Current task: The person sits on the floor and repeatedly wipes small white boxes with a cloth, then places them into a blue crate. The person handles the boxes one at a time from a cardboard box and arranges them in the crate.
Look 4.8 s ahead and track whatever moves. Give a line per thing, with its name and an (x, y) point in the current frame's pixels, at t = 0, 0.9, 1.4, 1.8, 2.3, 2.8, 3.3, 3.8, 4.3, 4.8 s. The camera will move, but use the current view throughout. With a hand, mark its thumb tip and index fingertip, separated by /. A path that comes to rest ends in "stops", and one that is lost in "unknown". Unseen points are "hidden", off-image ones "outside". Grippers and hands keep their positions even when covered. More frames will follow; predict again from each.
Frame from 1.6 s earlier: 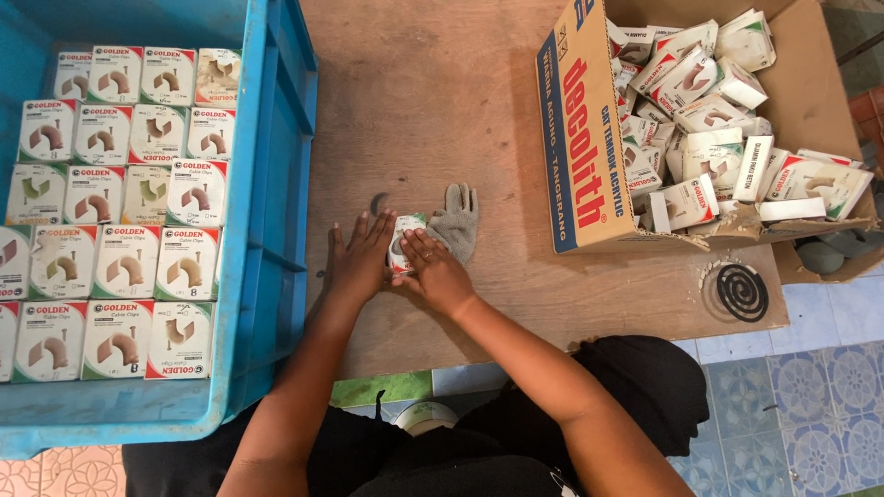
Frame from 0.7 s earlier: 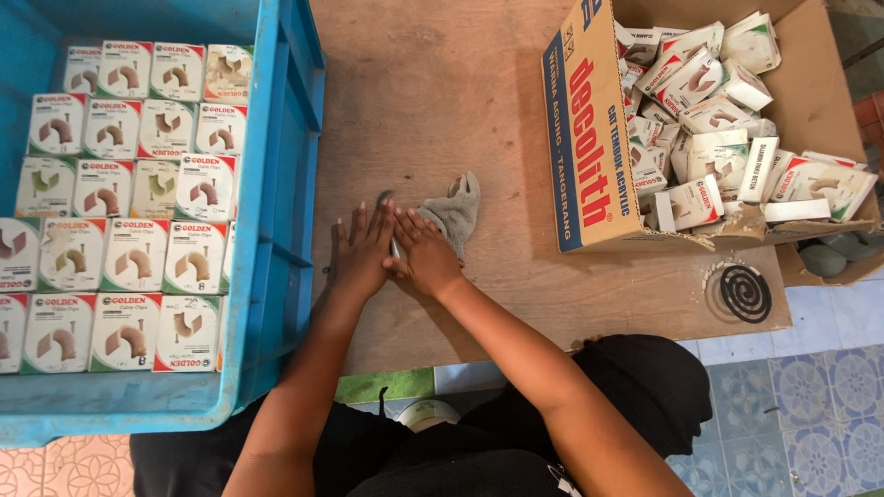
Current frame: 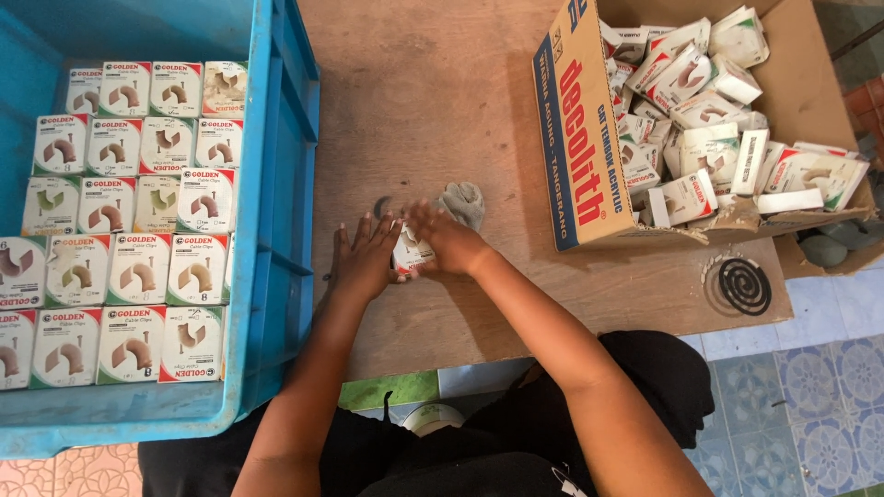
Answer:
small white cable clip box: (410, 246) (413, 228) (408, 245) (410, 260) (411, 252) (408, 250) stops
grey cloth glove: (460, 210) (458, 212) (458, 212) (458, 212) (458, 212) (459, 201) (445, 228) (447, 225) (447, 218) (444, 218)
left hand: (404, 280)/(398, 221) (410, 247)/(407, 231) (402, 242)/(400, 244) (407, 292)/(401, 250) (407, 280)/(398, 237) stops
right hand: (411, 276)/(408, 218) (423, 247)/(412, 233) (414, 250)/(409, 237) (413, 298)/(406, 256) (411, 253)/(410, 230) (431, 215)/(423, 211) (413, 286)/(412, 274) (404, 288)/(405, 253) (403, 286)/(404, 246) (405, 315)/(405, 266)

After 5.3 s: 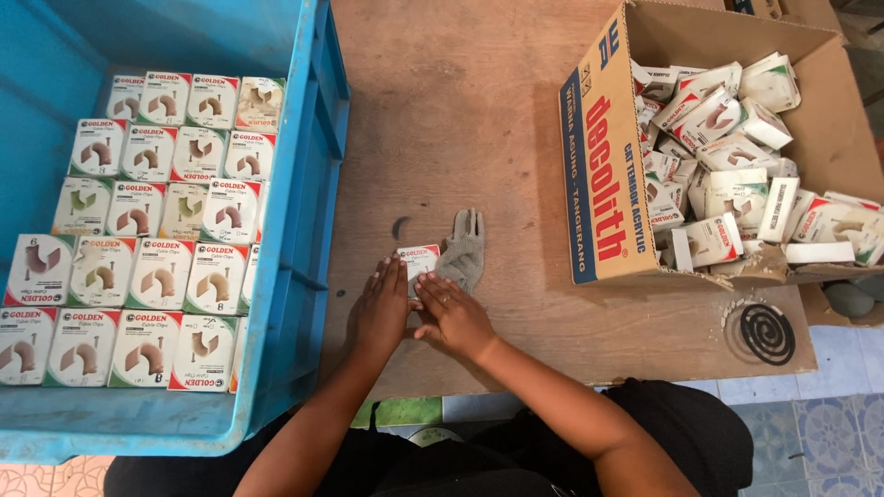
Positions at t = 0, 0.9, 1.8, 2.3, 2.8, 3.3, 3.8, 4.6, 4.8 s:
left hand: (418, 307)/(404, 265) (422, 312)/(403, 245) (418, 324)/(394, 243) (417, 321)/(395, 249) (413, 307)/(394, 246) (400, 303)/(394, 240) (409, 307)/(399, 242) (417, 309)/(403, 241) (417, 310)/(403, 244)
right hand: (410, 339)/(416, 287) (408, 329)/(410, 278) (425, 331)/(417, 305) (419, 324)/(415, 305) (400, 298)/(413, 256) (389, 294)/(402, 254) (395, 318)/(406, 267) (403, 336)/(412, 289) (409, 310)/(414, 274)

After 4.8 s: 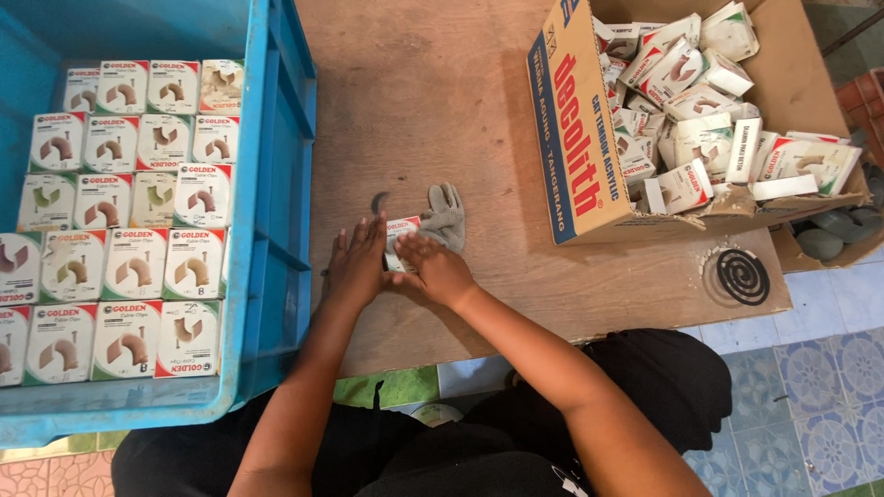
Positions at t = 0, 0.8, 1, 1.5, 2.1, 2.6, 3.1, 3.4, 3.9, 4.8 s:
small white cable clip box: (402, 243) (396, 245) (395, 244) (401, 246) (399, 245) (397, 243) (403, 244) (408, 246) (408, 250) (434, 245)
left hand: (402, 279)/(382, 213) (396, 281)/(374, 211) (393, 276)/(380, 213) (399, 279)/(381, 210) (396, 277)/(382, 207) (405, 280)/(381, 208) (402, 279)/(380, 209) (404, 280)/(387, 221) (404, 285)/(395, 227) (426, 282)/(419, 222)
right hand: (394, 279)/(396, 245) (381, 280)/(383, 241) (378, 264)/(385, 227) (385, 297)/(390, 253) (382, 264)/(384, 222) (385, 261)/(394, 220) (392, 302)/(396, 253) (418, 256)/(424, 222) (417, 289)/(402, 227) (450, 279)/(430, 220)

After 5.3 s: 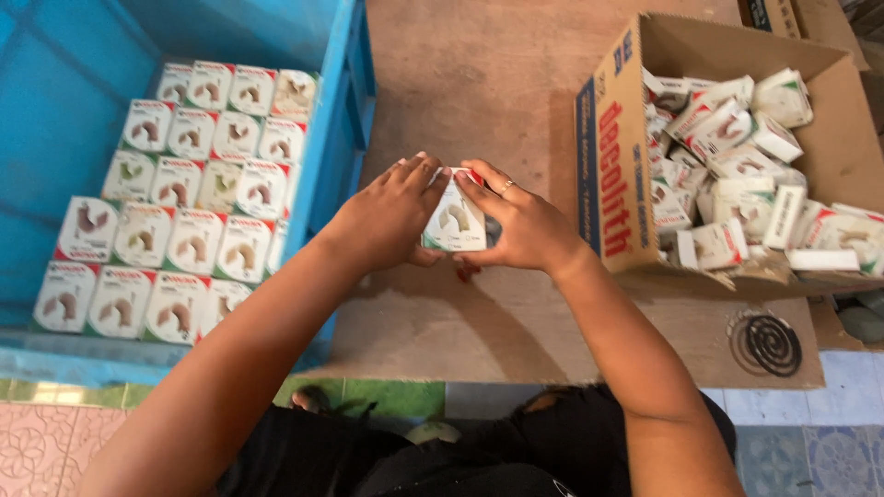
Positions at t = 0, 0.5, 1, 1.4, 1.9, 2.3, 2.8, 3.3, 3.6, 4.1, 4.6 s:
small white cable clip box: (453, 211) (328, 81) (177, 35) (175, 55) (203, 87) (200, 87) (170, 75) stops
left hand: (438, 263)/(441, 178) (319, 157)/(324, 46) (172, 87)/outside (179, 83)/(175, 40) (207, 113)/(211, 85) (200, 112)/(209, 87) (193, 79)/(185, 46) (208, 124)/(185, 65) (239, 176)/(202, 98) (328, 244)/(301, 147) (445, 295)/(435, 221)
right hand: (462, 263)/(458, 181) (342, 148)/(334, 43) (194, 74)/(177, 6) (162, 83)/(162, 24) (195, 109)/(195, 75) (194, 101)/(200, 76) (185, 71)/(179, 31) (207, 125)/(178, 54) (237, 177)/(192, 95) (330, 255)/(293, 147) (446, 306)/(435, 224)

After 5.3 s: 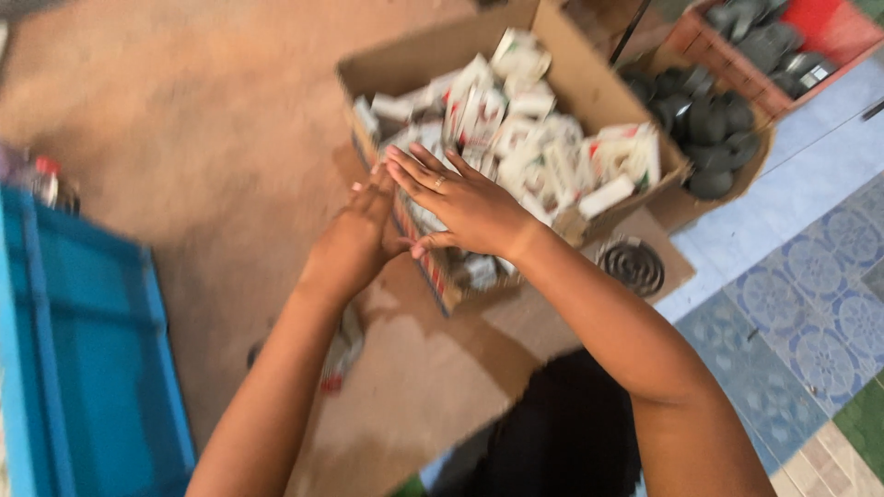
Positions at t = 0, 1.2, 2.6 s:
left hand: (414, 250)/(395, 173) (471, 124)/(482, 87) (469, 109)/(480, 84)
right hand: (411, 259)/(390, 169) (485, 123)/(487, 86) (474, 146)/(492, 78)

